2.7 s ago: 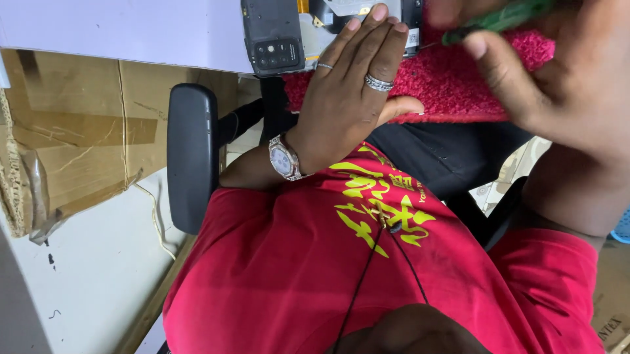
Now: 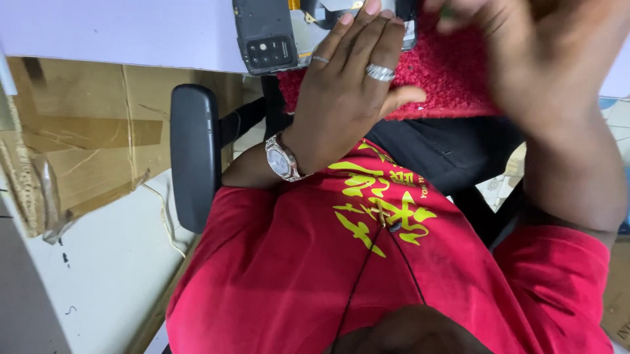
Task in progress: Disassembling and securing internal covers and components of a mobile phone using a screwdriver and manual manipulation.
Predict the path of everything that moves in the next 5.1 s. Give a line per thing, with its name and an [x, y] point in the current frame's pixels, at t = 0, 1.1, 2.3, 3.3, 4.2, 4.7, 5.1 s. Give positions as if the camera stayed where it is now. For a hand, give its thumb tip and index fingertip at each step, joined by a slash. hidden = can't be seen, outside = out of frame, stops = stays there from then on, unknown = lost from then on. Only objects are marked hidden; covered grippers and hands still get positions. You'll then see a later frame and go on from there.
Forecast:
green-handled screwdriver: [449, 12] outside outside outside [499, 4] [473, 12] outside
left hand: [437, 96]/[402, 21] [372, 74]/outside [404, 69]/[408, 7] [402, 30]/[396, 37] [409, 62]/[383, 39] [407, 63]/[386, 42] [411, 64]/[382, 62]
right hand: [433, 6]/outside outside outside/[489, 2] outside [472, 9]/[506, 1] [436, 45]/outside [454, 39]/outside

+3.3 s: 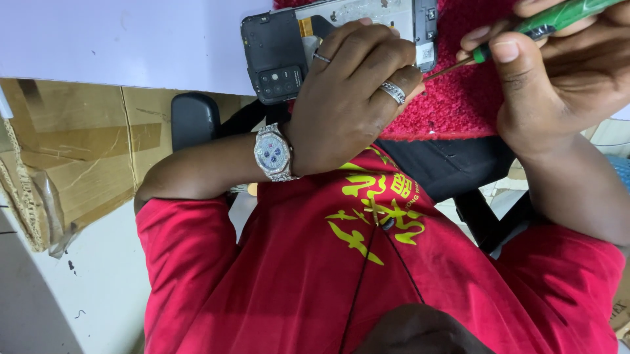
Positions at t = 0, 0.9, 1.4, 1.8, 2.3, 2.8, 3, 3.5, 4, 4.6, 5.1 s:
green-handled screwdriver: [527, 32] [522, 49] [497, 69] [509, 53] [481, 69] [507, 47] [510, 51] [496, 74] [489, 66] [486, 71] [512, 47]
left hand: [417, 66]/[410, 73] [421, 93]/[396, 71] [419, 95]/[398, 71] [423, 92]/[392, 88] [420, 91]/[397, 69] [422, 91]/[403, 67] [424, 94]/[404, 66] [424, 101]/[408, 65] [396, 102]/[407, 64] [386, 111]/[405, 68] [385, 113]/[407, 71]
right hand: [502, 30]/[527, 20] [493, 51]/[529, 46] [453, 88]/[586, 29] [473, 85]/[528, 23] [448, 76]/[452, 49] [458, 65]/[531, 21] [447, 72]/[565, 15] [427, 79]/[513, 65] [446, 87]/[512, 48] [435, 97]/[497, 52] [449, 70]/outside

